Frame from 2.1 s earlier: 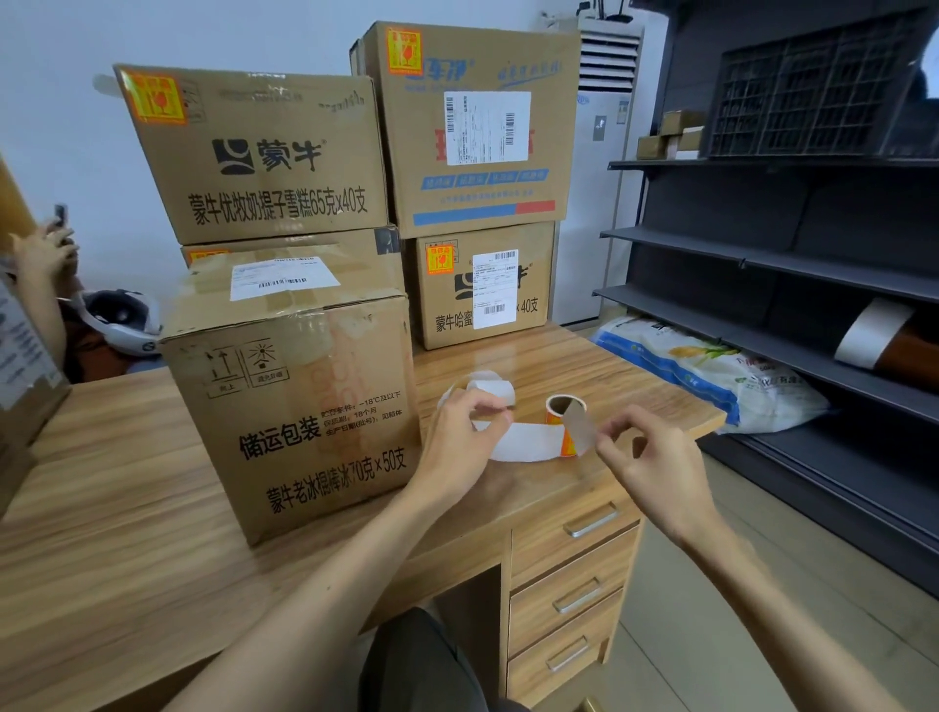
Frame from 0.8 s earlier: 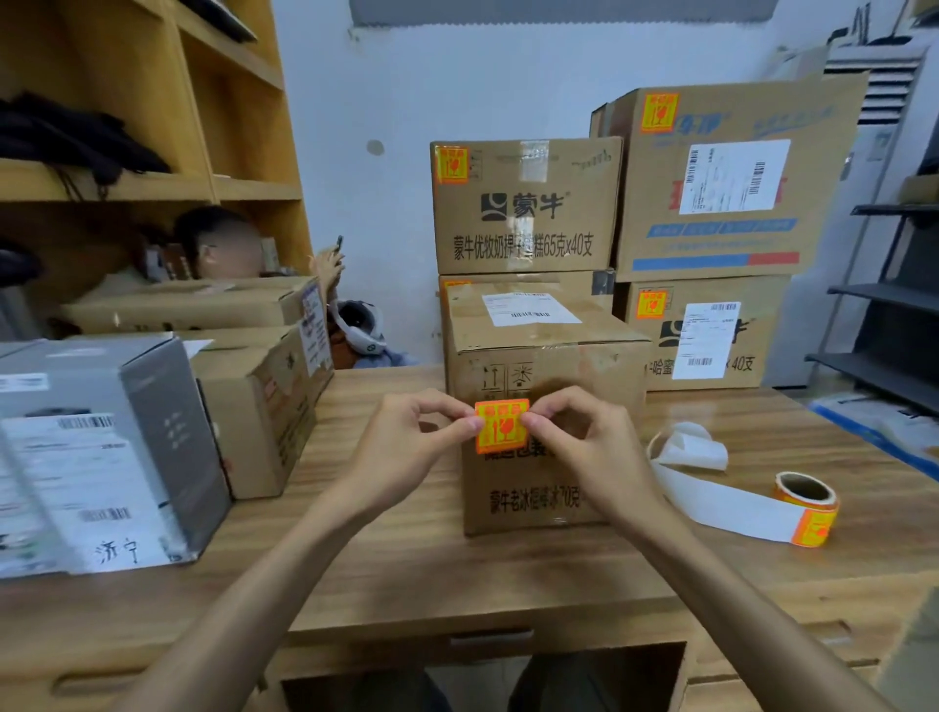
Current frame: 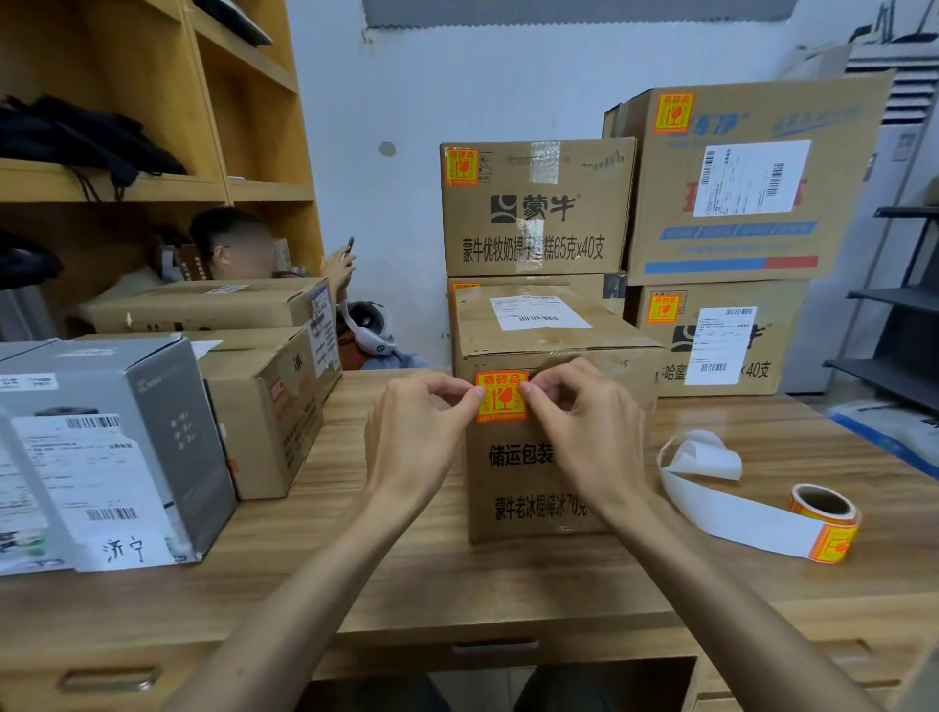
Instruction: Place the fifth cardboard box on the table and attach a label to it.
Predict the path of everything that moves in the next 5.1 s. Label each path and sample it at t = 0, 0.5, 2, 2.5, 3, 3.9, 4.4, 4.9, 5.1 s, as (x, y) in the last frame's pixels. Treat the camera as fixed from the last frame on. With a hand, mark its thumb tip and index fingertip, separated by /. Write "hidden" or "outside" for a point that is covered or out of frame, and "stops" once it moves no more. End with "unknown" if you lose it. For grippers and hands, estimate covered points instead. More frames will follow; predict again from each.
brown Mengniu cardboard box (70g x 50): (555, 396) (555, 396) (555, 396) (548, 412) (529, 408) (590, 408) (718, 376) (790, 358) (792, 366)
orange fragile sticker: (502, 395) (500, 392) (499, 388) (492, 391) (448, 375) hidden hidden (662, 290) (665, 298)
left hand: (480, 380)/(476, 387) (480, 380)/(456, 383) (499, 410)/(469, 344) (476, 382)/(467, 347) (434, 359)/(424, 312) (552, 404)/(526, 334) (651, 360)/(648, 301) (721, 329)/(722, 280) (722, 339)/(722, 291)
right hand: (525, 383)/(529, 391) (527, 376)/(558, 385) (507, 408)/(542, 345) (548, 365)/(563, 325) (545, 377)/(555, 346) (704, 313)/(706, 337) (830, 287)/(841, 315) (902, 283)/(922, 314) (900, 297)/(926, 325)

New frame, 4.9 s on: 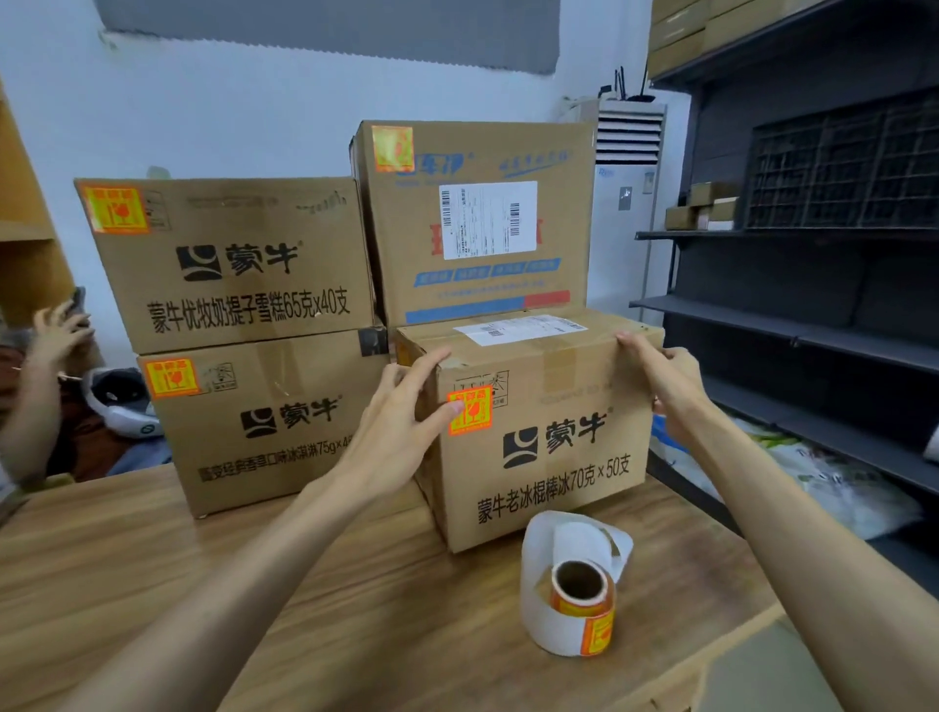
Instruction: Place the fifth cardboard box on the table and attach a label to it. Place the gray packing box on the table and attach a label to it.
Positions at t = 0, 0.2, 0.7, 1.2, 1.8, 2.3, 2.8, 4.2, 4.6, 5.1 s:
brown Mengniu cardboard box (70g x 50): (528, 423) (533, 429) (532, 429) (520, 444) stops
gray packing box with handwritten shipping label: hidden hidden hidden hidden hidden hidden outside (156, 625) stops
roll of orange fragile labels: (581, 605) (581, 605) (581, 605) hidden hidden hidden hidden (579, 613) (573, 613) (565, 618)
orange fragile sticker: hidden hidden hidden hidden hidden hidden hidden (594, 642) (575, 645) (525, 640)
left hand: (457, 399)/(450, 341) (463, 408)/(456, 351) (436, 413)/(429, 356) outside outside outside outside (562, 645)/(576, 622) (550, 638)/(559, 627) (491, 619)/(501, 622)
right hand: (618, 327)/(646, 347) (621, 338)/(651, 356) (617, 334)/(660, 328) (172, 455)/(212, 456) unknown

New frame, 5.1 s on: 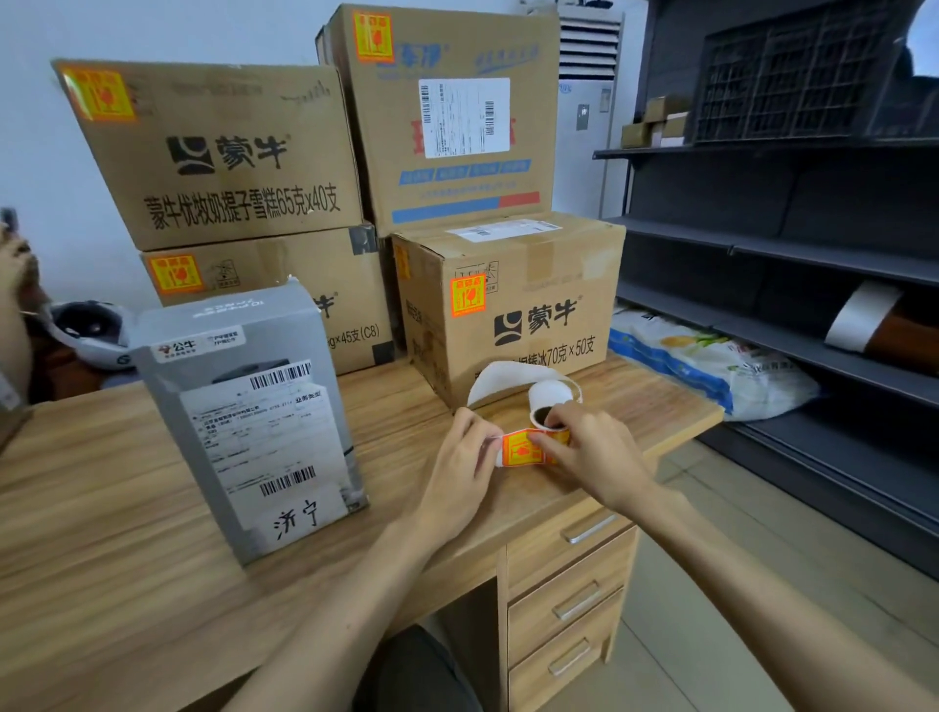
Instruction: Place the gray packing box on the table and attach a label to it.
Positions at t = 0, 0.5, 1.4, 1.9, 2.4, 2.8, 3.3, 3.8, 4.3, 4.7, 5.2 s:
orange fragile sticker: (521, 449) (522, 453) (522, 456) (524, 465) (562, 467) (516, 438) (416, 441) (294, 444) (222, 414) (197, 373) (191, 372)
left hand: (495, 437)/(502, 441) (499, 442)/(505, 448) (507, 448)/(518, 450) (499, 439)/(505, 442) (497, 440)/(503, 441) (483, 430)/(477, 441) (362, 455)/(359, 462) (298, 456)/(298, 467) (186, 424)/(200, 432) (166, 378)/(174, 386) (159, 369)/(161, 386)
right hand: (532, 432)/(550, 429) (539, 448)/(549, 437) (513, 451)/(521, 455) (532, 456)/(534, 464) (582, 470)/(587, 476) (532, 460)/(546, 469) (369, 471)/(384, 470) (303, 474)/(330, 487) (251, 414)/(260, 421) (221, 370)/(245, 391) (215, 365)/(238, 382)

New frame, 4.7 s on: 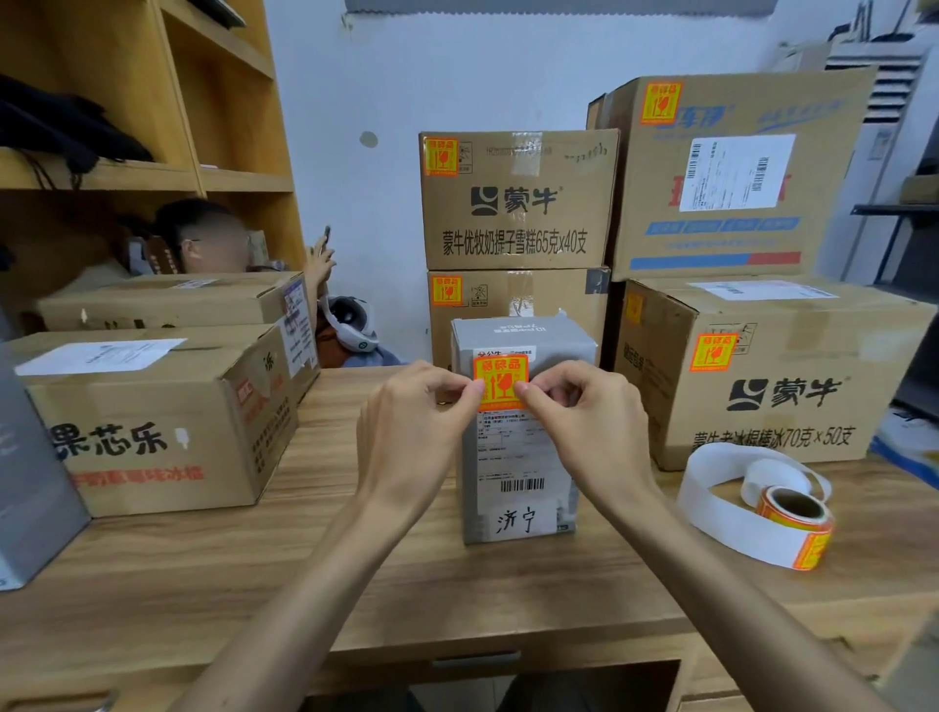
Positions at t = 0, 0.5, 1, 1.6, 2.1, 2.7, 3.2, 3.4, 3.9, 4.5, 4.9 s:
orange fragile sticker: (500, 379) (494, 376) (496, 377) (497, 378) (496, 376) (513, 375) (554, 366) hidden hidden hidden hidden
left hand: (481, 377)/(480, 385) (477, 370)/(472, 382) (473, 364)/(459, 325) (476, 378)/(471, 333) (480, 396)/(466, 331) (451, 354)/(470, 306) (469, 374)/(475, 329) (480, 378)/(492, 334) (509, 365)/(513, 301) (767, 517)/(777, 498) (776, 539)/(774, 537)
right hand: (517, 380)/(531, 402) (512, 375)/(523, 393) (520, 360)/(549, 334) (519, 375)/(525, 335) (518, 396)/(524, 334) (500, 380)/(521, 335) (517, 372)/(539, 347) (546, 366)/(544, 334) (596, 352)/(593, 308) (804, 490)/(810, 490) (821, 543)/(800, 516)

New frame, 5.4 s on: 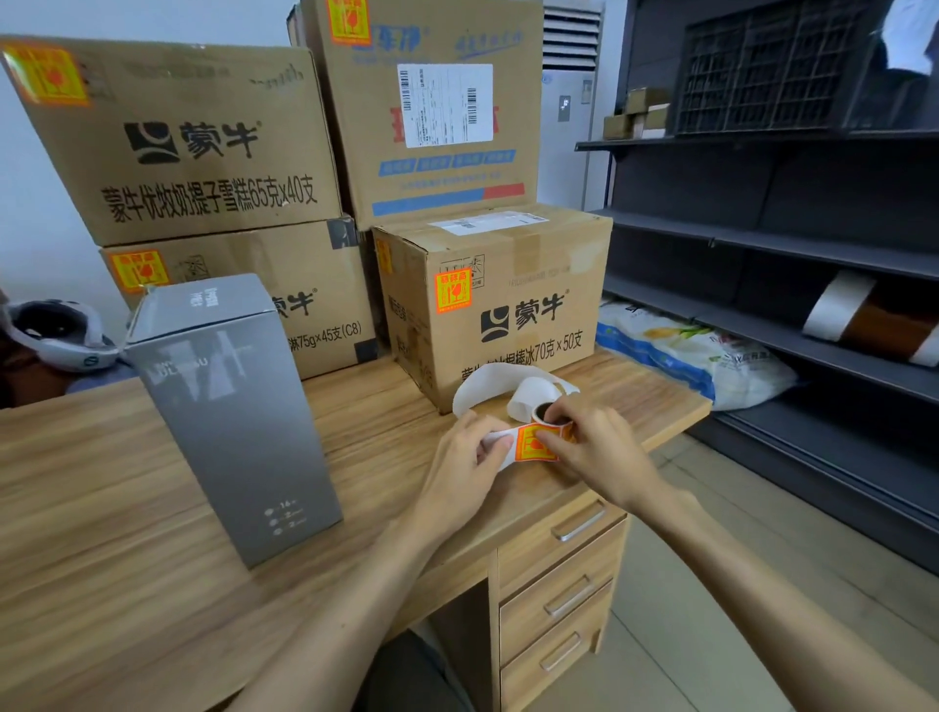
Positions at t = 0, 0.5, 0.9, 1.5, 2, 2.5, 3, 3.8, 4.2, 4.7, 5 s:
orange fragile sticker: (537, 443) (534, 449) (535, 451) (534, 456) (534, 455) (538, 454) (536, 456) (554, 462) (577, 465) (581, 433) (515, 416)
left hand: (506, 438)/(518, 439) (507, 436)/(511, 444) (511, 439)/(520, 445) (514, 442)/(528, 444) (515, 444)/(533, 441) (523, 448)/(534, 443) (519, 446)/(528, 446) (509, 442)/(514, 445) (508, 440)/(513, 443) (499, 428)/(495, 405) (492, 407)/(493, 421)
right hand: (538, 433)/(547, 425) (528, 451)/(548, 452) (524, 450)/(538, 451) (524, 443)/(536, 447) (529, 444)/(535, 447) (528, 447)/(533, 451) (531, 443)/(533, 449) (571, 466)/(572, 474) (597, 469)/(600, 475) (604, 442)/(610, 447) (538, 436)/(543, 441)

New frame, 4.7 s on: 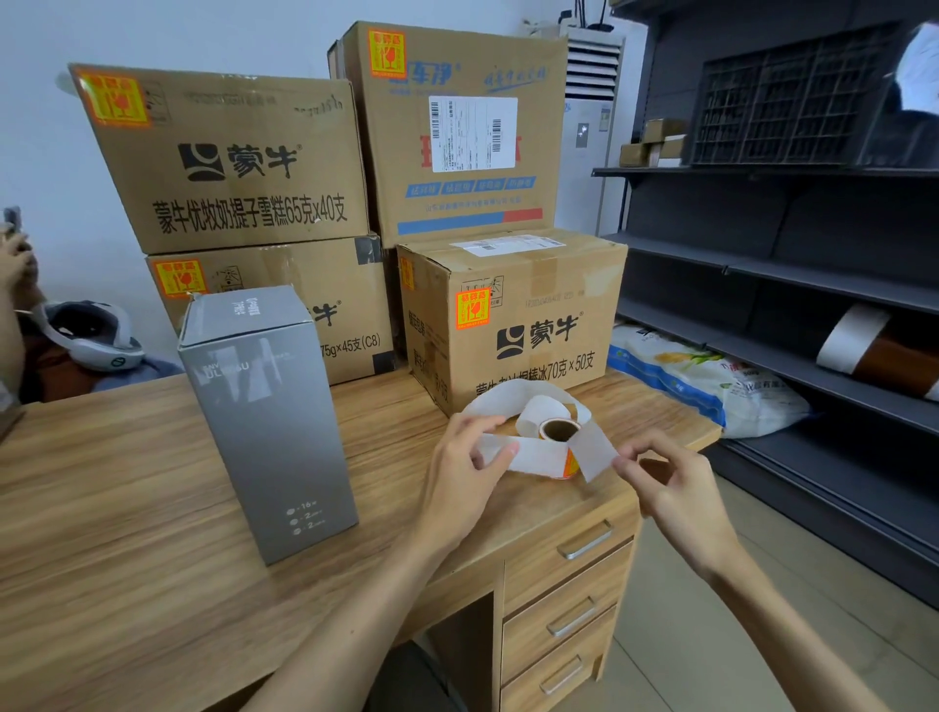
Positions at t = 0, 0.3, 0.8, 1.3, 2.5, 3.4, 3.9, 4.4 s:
orange fragile sticker: (591, 451) (529, 431) (476, 423) (377, 422) (234, 376) stops
left hand: (512, 443)/(509, 420) (507, 421)/(507, 435) (465, 425)/(468, 429) (353, 429)/(356, 430) (202, 384)/(200, 390) (215, 367)/(176, 330) (206, 350)/(192, 339) (225, 401)/(190, 331)
right hand: (614, 461)/(619, 466) (550, 451)/(555, 456) (472, 462)/(480, 466) (404, 420)/(405, 423) (267, 366)/(275, 372) (271, 348)/(318, 335) (260, 346)/(270, 321) (271, 389)/(270, 315)

